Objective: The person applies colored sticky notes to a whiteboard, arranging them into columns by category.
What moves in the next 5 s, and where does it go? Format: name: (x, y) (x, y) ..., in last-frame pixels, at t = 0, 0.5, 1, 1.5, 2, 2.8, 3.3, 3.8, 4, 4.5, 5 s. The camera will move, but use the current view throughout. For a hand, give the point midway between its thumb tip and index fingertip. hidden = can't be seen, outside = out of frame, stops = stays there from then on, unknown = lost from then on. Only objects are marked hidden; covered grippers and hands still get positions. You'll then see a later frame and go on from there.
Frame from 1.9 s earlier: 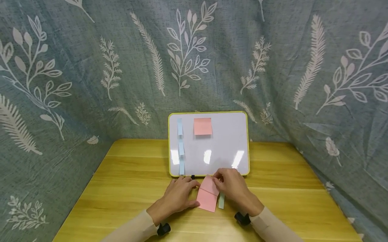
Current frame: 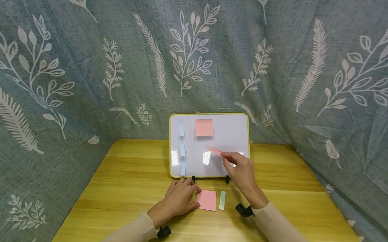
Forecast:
pink square sticky note: (216, 152) (211, 145) (205, 144) (204, 143) (203, 144) stops
left hand: (205, 196) (205, 196) (204, 193) (195, 165) (191, 143) (199, 126) stops
right hand: (226, 155) (218, 150) (212, 148) (209, 147) (208, 148) (208, 151) (208, 152) (202, 150) (201, 151) (204, 150) (210, 148)

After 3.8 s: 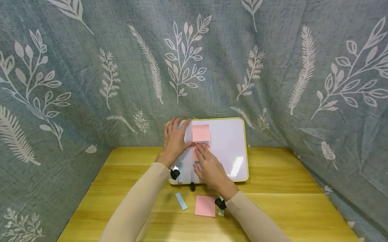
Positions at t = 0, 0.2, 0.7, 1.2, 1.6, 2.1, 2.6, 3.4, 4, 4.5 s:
left hand: (197, 130) (197, 130) (197, 131) (198, 131) (198, 131) (197, 132) (196, 136) (202, 172) (204, 194) (203, 205)
right hand: (199, 155) (198, 156) (202, 154) (207, 153) (199, 153) (210, 152) (215, 162) (208, 187) (207, 199) (207, 204)

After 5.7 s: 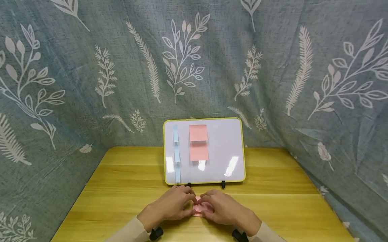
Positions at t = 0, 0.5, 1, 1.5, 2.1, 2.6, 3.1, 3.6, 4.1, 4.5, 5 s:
pink square sticky note: (202, 207) (200, 205) (199, 204) (201, 199) (203, 195) (204, 193) (205, 191) (211, 181) (214, 170) (206, 167) (201, 168)
left hand: (200, 204) (199, 204) (200, 203) (199, 202) (200, 203) (200, 200) (200, 201) (200, 201) (201, 202) (200, 194) (186, 163)
right hand: (205, 204) (208, 202) (204, 202) (207, 193) (210, 188) (211, 185) (212, 182) (219, 173) (222, 167) (213, 172) (207, 172)

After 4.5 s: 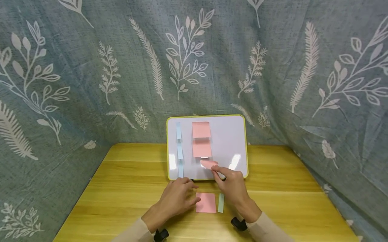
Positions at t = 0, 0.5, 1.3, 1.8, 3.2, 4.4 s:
pink square sticky note: (209, 164) (204, 165) (201, 165) (202, 166) (199, 169) (199, 170)
left hand: (203, 191) (189, 160) (186, 151) stops
right hand: (216, 169) (210, 169) (207, 169) (207, 170) (201, 173) (201, 177)

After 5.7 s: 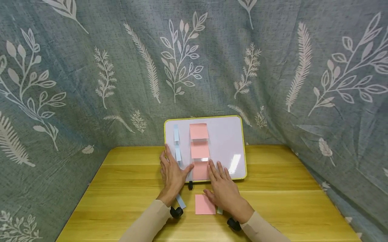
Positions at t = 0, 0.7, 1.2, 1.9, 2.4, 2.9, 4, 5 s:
left hand: (185, 153) (182, 157) (194, 174) (201, 203) (201, 205) (207, 203) (222, 206) (223, 207)
right hand: (210, 176) (215, 177) (213, 186) (205, 202) (207, 201) (222, 203) (225, 205) (225, 200)

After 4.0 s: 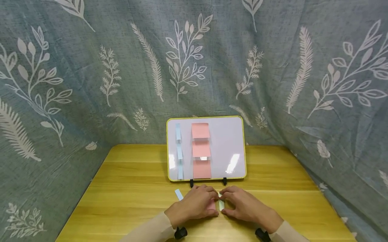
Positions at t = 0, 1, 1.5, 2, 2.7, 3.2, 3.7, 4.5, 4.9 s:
light green sticky note strip: (222, 203) (223, 203) (222, 201) (222, 199) (224, 191) (225, 187) (229, 173) (232, 138) (230, 132)
left hand: (223, 204) (223, 204) (224, 203) (226, 200) (225, 199) (226, 197) (226, 197) (228, 188) (226, 153)
right hand: (225, 202) (226, 198) (227, 197) (227, 195) (228, 185) (229, 180) (233, 169) (238, 141) (235, 137)

